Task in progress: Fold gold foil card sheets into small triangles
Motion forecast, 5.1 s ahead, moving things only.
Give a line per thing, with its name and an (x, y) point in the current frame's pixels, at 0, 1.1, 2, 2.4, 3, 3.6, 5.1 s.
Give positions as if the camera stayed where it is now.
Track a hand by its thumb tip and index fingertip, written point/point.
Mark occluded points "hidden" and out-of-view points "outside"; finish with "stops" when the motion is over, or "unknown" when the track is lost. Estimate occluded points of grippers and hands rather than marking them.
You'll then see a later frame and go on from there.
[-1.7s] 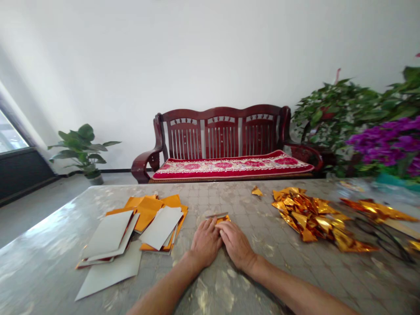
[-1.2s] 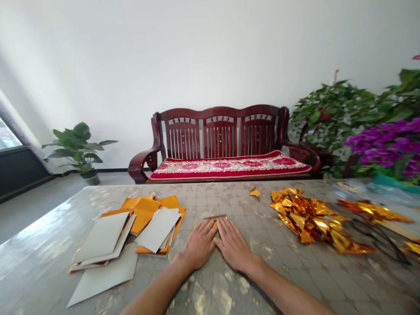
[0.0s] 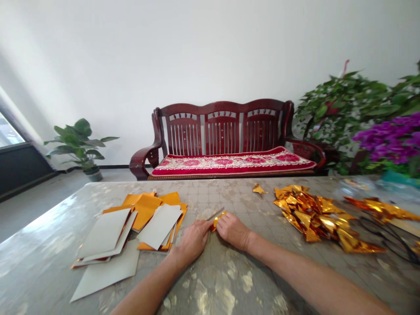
left hand: (206, 230)/(215, 225) (207, 233)/(214, 233) (208, 231)/(211, 231) (209, 230)/(211, 231) (210, 229)/(211, 232) (208, 233)/(211, 235) (208, 233)/(212, 227)

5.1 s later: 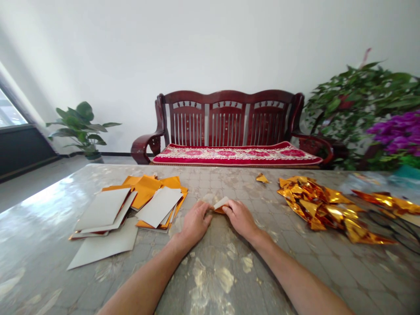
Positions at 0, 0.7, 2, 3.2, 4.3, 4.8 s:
left hand: (209, 216)/(213, 210) (224, 216)/(221, 208) (216, 210)/(213, 199) (218, 205)/(219, 205) (219, 207)/(212, 205) (221, 209)/(214, 206)
right hand: (224, 207)/(223, 211) (229, 198)/(229, 204) (228, 202)/(229, 204) (224, 206)/(221, 206) (218, 209)/(216, 209) (219, 209)/(216, 212)

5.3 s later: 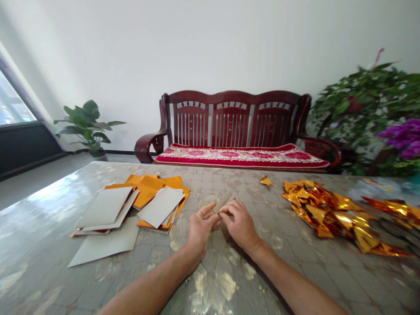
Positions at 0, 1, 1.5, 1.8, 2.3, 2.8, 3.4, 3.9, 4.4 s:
gold foil sheet: (221, 207) (224, 206) (223, 203) (223, 202) (224, 203) (224, 203) (225, 199) (230, 200) (230, 203)
left hand: (224, 213)/(217, 203) (222, 212)/(219, 206) (217, 205)/(208, 201) (216, 204)/(205, 201) (217, 206)/(207, 201) (218, 207)/(208, 199) (217, 206)/(207, 196) (219, 206)/(207, 194) (221, 207)/(212, 197)
right hand: (223, 212)/(221, 216) (224, 213)/(223, 214) (226, 208)/(226, 205) (225, 208)/(223, 209) (225, 206)/(226, 212) (224, 206)/(224, 211) (224, 204)/(233, 197) (225, 204)/(228, 202) (224, 206)/(228, 204)

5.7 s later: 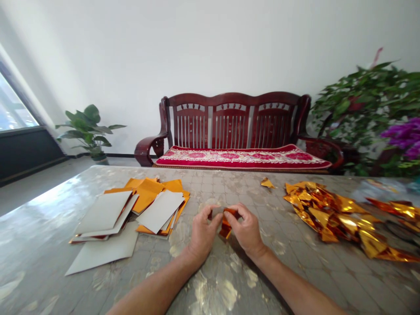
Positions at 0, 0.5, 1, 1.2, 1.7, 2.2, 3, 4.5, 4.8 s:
gold foil sheet: (226, 222) (228, 223) (226, 223) (226, 223) (225, 223) (227, 223) (225, 233) (213, 237) (212, 239)
left hand: (220, 215)/(222, 212) (219, 212)/(223, 215) (218, 212)/(222, 217) (218, 212)/(222, 217) (217, 212)/(221, 218) (218, 212)/(221, 220) (211, 216)/(210, 224) (210, 216)/(207, 213) (213, 216)/(207, 212)
right hand: (226, 212)/(225, 214) (227, 212)/(226, 214) (227, 214)/(222, 214) (227, 214)/(222, 213) (227, 215)/(221, 214) (228, 213)/(221, 215) (225, 216)/(218, 213) (220, 229)/(216, 230) (221, 225)/(213, 228)

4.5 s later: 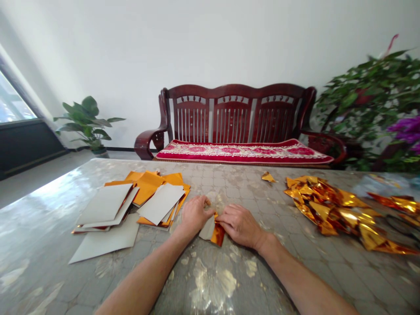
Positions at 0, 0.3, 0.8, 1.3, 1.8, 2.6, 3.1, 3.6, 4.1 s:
gold foil sheet: (213, 229) (212, 230) (216, 219) (210, 214) stops
left hand: (211, 209)/(208, 206) (213, 209)/(208, 205) (210, 218)/(211, 224) (209, 233)/(214, 230) (210, 237)/(215, 230) (210, 236)/(217, 232) (197, 219)/(209, 219) (201, 222)/(208, 221) (206, 216)/(208, 216)
right hand: (221, 221)/(216, 222) (221, 217)/(214, 220) (221, 215)/(223, 220) (222, 215)/(216, 213) (220, 214)/(220, 216) (221, 211)/(219, 212) (221, 211)/(218, 216) (223, 213)/(218, 217) (221, 215)/(217, 217)

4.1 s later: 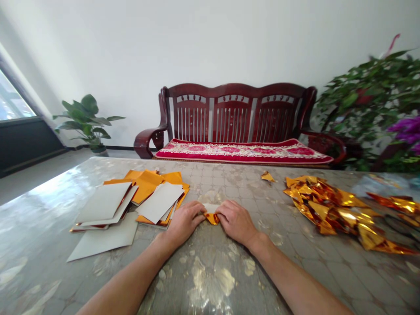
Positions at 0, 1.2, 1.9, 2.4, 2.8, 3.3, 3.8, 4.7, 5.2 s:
left hand: (204, 215)/(207, 215) (214, 233)/(220, 218) (218, 231)/(220, 223) (213, 221)/(213, 223) (212, 220)/(213, 225) (209, 215)/(210, 202) (209, 215)/(206, 210) (201, 213)/(203, 215) (202, 220)/(201, 223)
right hand: (219, 214)/(216, 216) (221, 213)/(215, 214) (220, 210)/(218, 204) (222, 212)/(221, 205) (224, 210)/(221, 207) (223, 210)/(222, 211) (220, 213)/(221, 212) (222, 216)/(218, 217) (227, 218)/(220, 220)

